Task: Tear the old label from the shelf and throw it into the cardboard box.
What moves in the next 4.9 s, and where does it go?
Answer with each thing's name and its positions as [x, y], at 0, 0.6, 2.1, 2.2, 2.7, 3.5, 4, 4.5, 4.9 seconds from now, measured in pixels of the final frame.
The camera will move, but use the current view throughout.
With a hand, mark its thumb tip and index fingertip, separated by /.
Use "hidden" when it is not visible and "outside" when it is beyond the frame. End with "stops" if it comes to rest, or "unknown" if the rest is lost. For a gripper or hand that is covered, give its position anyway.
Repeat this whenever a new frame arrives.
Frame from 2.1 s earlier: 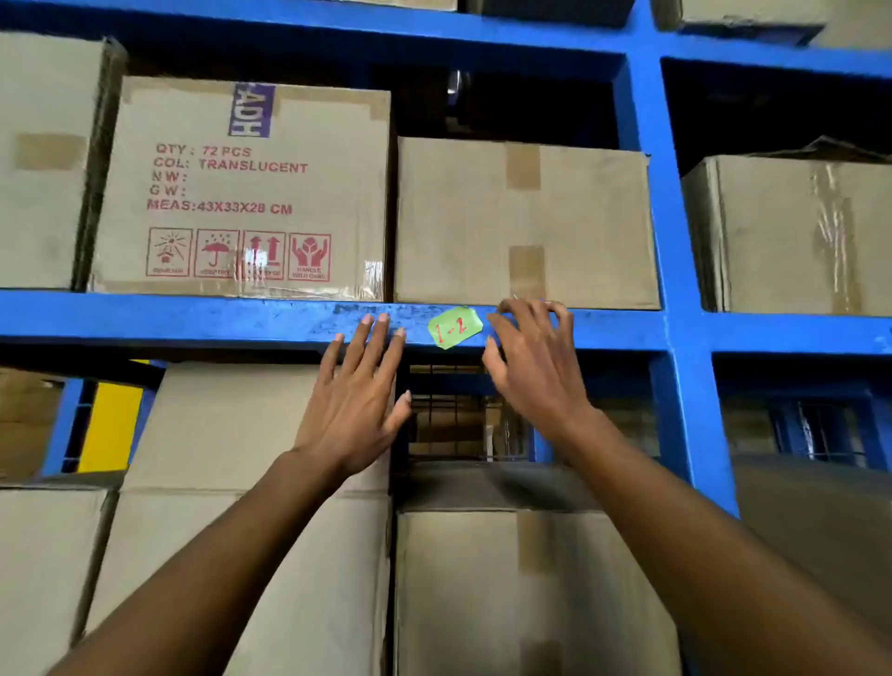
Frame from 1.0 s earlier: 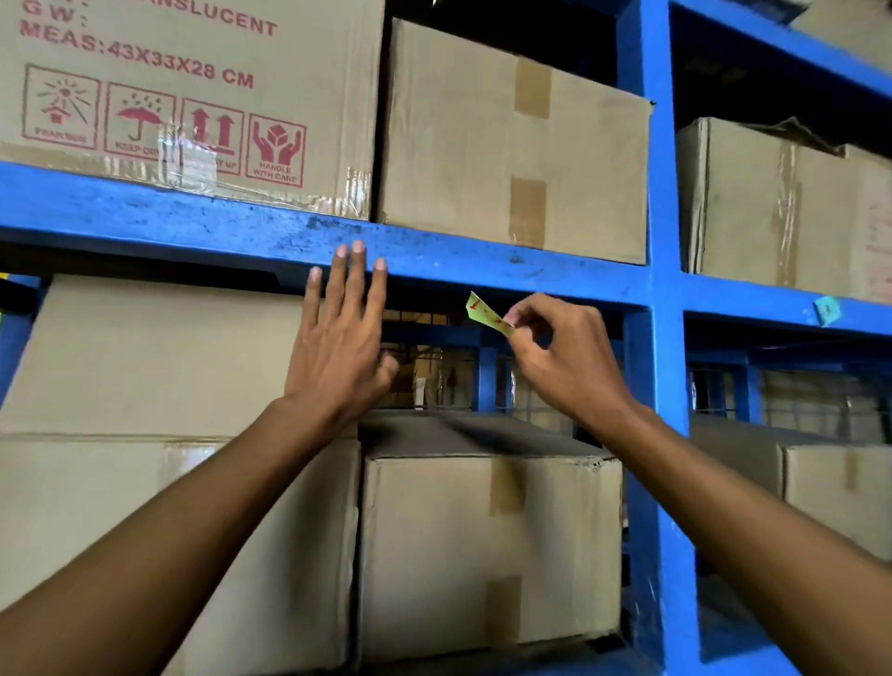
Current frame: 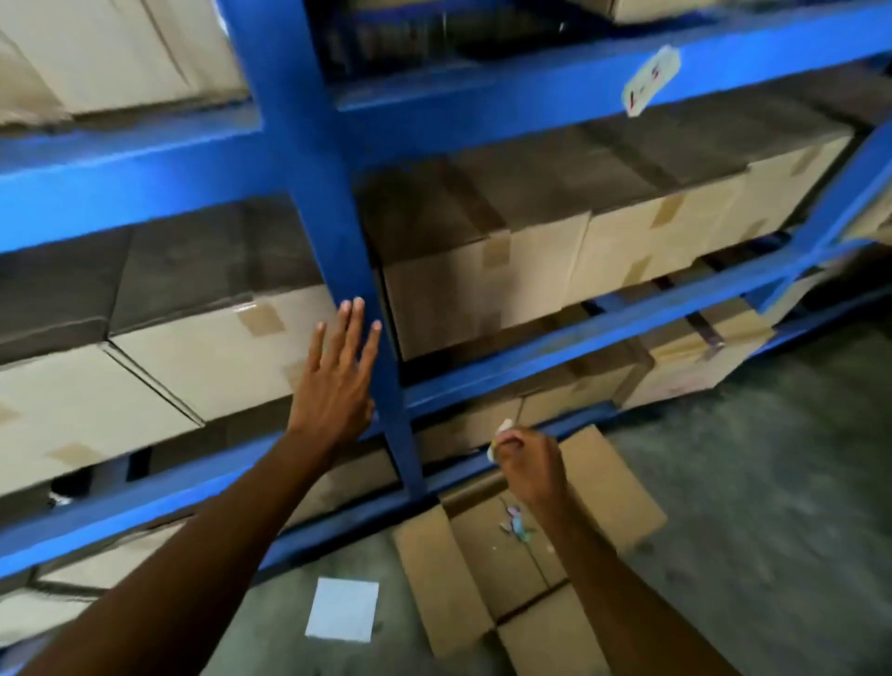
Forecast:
green 1-2 label: [500, 438] [513, 576] stops
worn purple 1-4 label: hidden hidden outside outside [350, 413] [522, 491] [557, 443] [548, 443] [543, 454]
left hand: [371, 394]/[375, 318] [360, 397]/[382, 328] outside outside [266, 413]/[257, 327] [408, 417]/[384, 344] [426, 402]/[392, 347] [427, 345]/[406, 262] [359, 333]/[351, 243]
right hand: [501, 444]/[492, 450] [531, 504]/[535, 507] outside outside [384, 403]/[381, 403] [525, 490]/[522, 488] [559, 441]/[556, 445] [556, 421]/[548, 429] [548, 429]/[538, 438]

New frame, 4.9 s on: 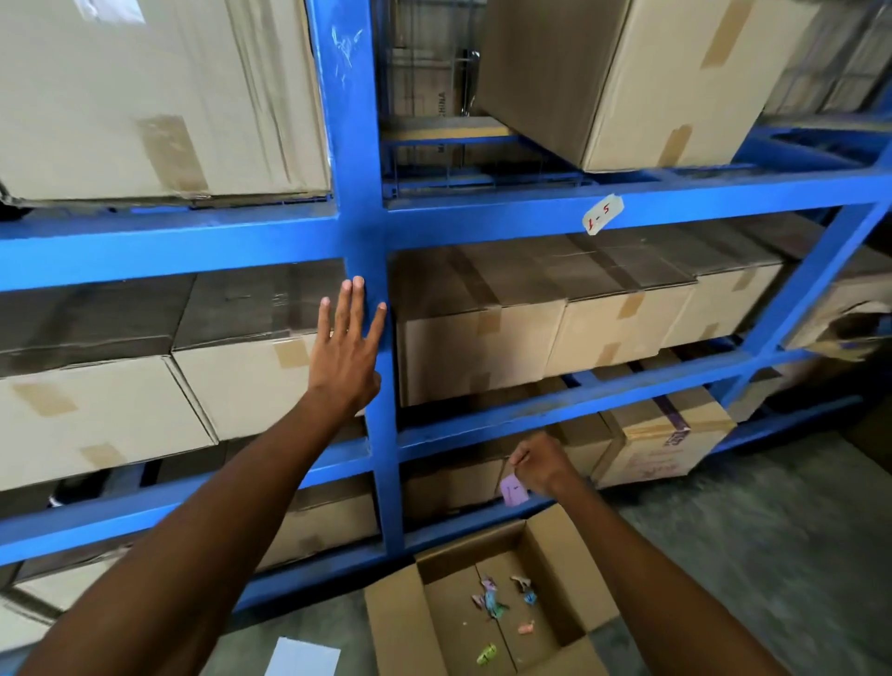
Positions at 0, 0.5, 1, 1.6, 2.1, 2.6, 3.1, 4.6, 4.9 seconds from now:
worn purple 1-4 label: [513, 489] [420, 580] stops
teal 1-3 label: hidden hidden hidden outside outside outside [438, 273] [382, 655] [382, 655]
left hand: [374, 367]/[379, 298] [380, 369]/[382, 298] [426, 365]/[435, 302] outside outside outside [402, 275]/[386, 212] [435, 417]/[430, 368] [482, 331]/[488, 263]
right hand: [519, 468]/[510, 475] [518, 471]/[515, 477] [534, 393]/[526, 398] outside outside outside [483, 275]/[474, 266] [523, 435]/[519, 431] [592, 290]/[590, 286]

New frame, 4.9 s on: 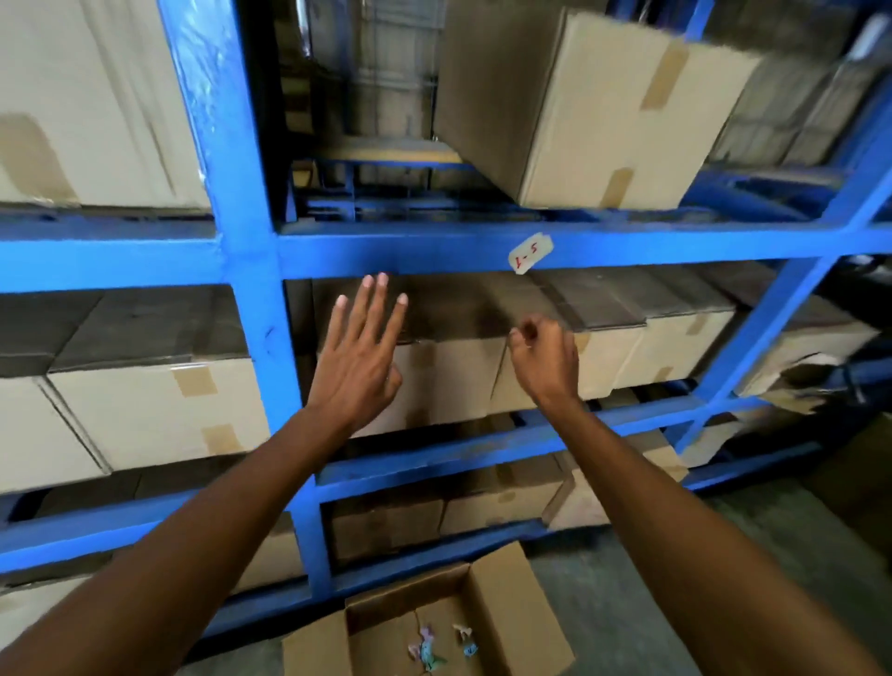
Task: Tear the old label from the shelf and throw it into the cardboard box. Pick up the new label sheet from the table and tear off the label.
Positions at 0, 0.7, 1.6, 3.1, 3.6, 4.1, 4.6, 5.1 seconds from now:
grey 1-5 label: [530, 252] [522, 255] [429, 349] outside outside hidden hidden hidden
left hand: [390, 370]/[397, 297] [387, 345]/[389, 266] [369, 369]/[381, 297] [310, 457]/[300, 420] [423, 544]/[430, 489] outside outside outside
right hand: [513, 331]/[514, 327] [533, 263]/[533, 262] [471, 352]/[470, 348] [414, 564]/[414, 560] [520, 604]/[545, 573] outside unknown

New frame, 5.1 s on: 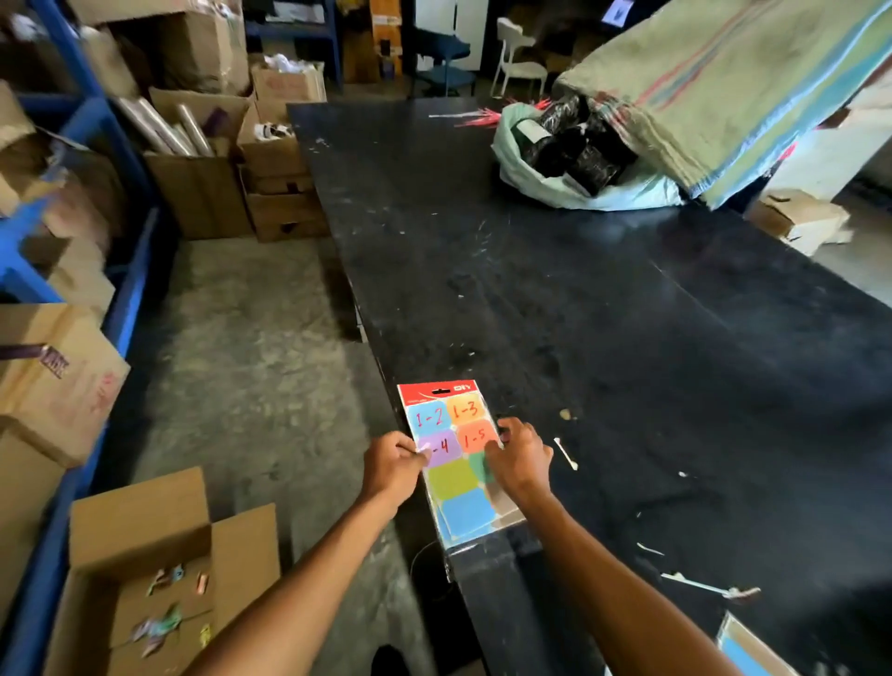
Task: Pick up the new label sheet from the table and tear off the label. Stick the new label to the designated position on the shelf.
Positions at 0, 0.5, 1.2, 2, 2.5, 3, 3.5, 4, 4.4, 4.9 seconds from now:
multicolored label sheet: [457, 463] [432, 430] hidden hidden hidden hidden hidden hidden hidden hidden
blue 1-2 label: [428, 417] [402, 380] hidden hidden hidden hidden hidden hidden hidden hidden
smooth purple 1-4 label: [439, 447] [407, 413] hidden hidden hidden hidden hidden hidden hidden hidden
left hand: [429, 457]/[419, 459] [392, 424]/[385, 443] unknown
right hand: [493, 439]/[499, 424] [470, 394]/[463, 403] unknown

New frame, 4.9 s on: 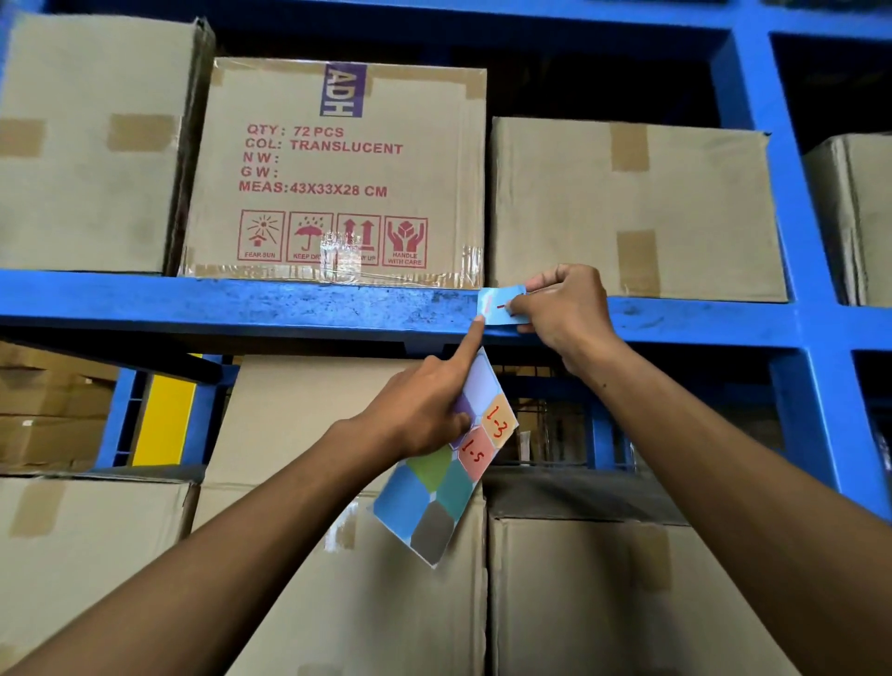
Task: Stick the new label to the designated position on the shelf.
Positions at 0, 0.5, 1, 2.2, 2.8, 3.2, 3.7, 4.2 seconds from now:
multicolored label sheet: [449, 459] [449, 457] [443, 462] [443, 469] [440, 471] [435, 465] [415, 443] [418, 460]
left hand: [470, 412]/[477, 306] [465, 410]/[483, 307] [464, 411]/[480, 310] [462, 415]/[482, 311] [458, 416]/[482, 315] [453, 413]/[479, 310] [442, 389]/[476, 288] [439, 407]/[474, 308]
right hand: [504, 308]/[523, 292] [503, 308]/[519, 293] [518, 306]/[522, 285] [512, 301]/[517, 300] [526, 295]/[540, 272] [555, 358]/[540, 304] [538, 353]/[529, 285] [507, 361]/[490, 283]

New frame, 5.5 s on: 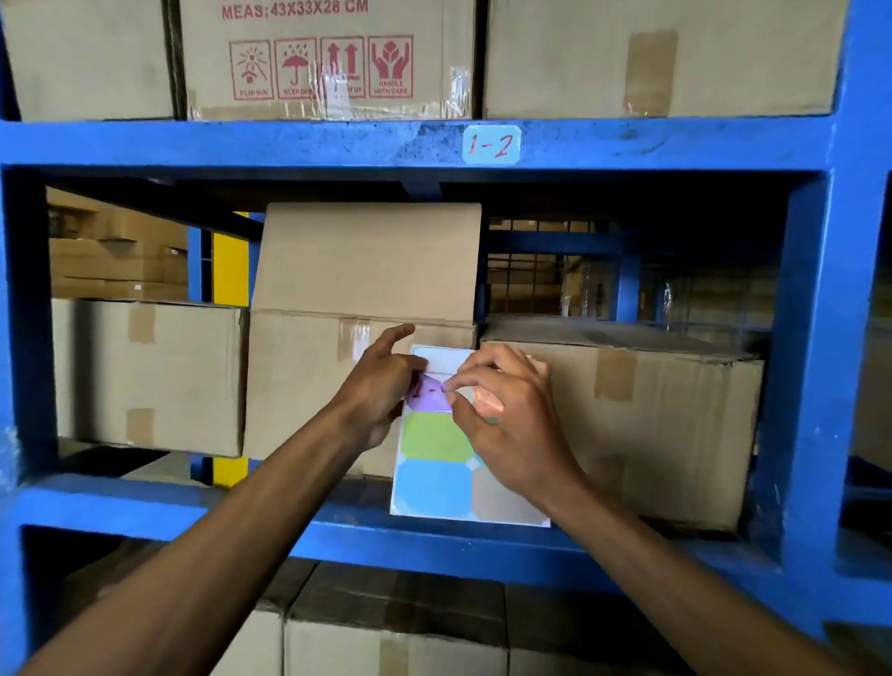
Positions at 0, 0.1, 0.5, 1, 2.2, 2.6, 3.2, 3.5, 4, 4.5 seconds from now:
multicolored label sheet: [468, 438] [459, 455] [428, 584] outside outside outside outside outside outside outside
smooth purple 1-4 label: [428, 393] [421, 424] [449, 500] [441, 572] [438, 570] [436, 570] [440, 568] [443, 564] [443, 568] [443, 586]
left hand: [419, 363]/[422, 326] [412, 394]/[415, 361] [394, 512]/[395, 461] [403, 607]/[420, 530] [396, 603]/[419, 538] [395, 597]/[420, 537] [363, 610]/[419, 555] [357, 613]/[419, 560] [387, 632]/[420, 554] outside/[530, 597]
right hand: [454, 392]/[448, 394] [443, 428]/[439, 428] [475, 495]/[473, 487] [467, 560]/[467, 552] [466, 552]/[468, 550] [466, 553]/[470, 559] [465, 560]/[493, 543] [459, 579]/[485, 527] [476, 536]/[478, 533] outside

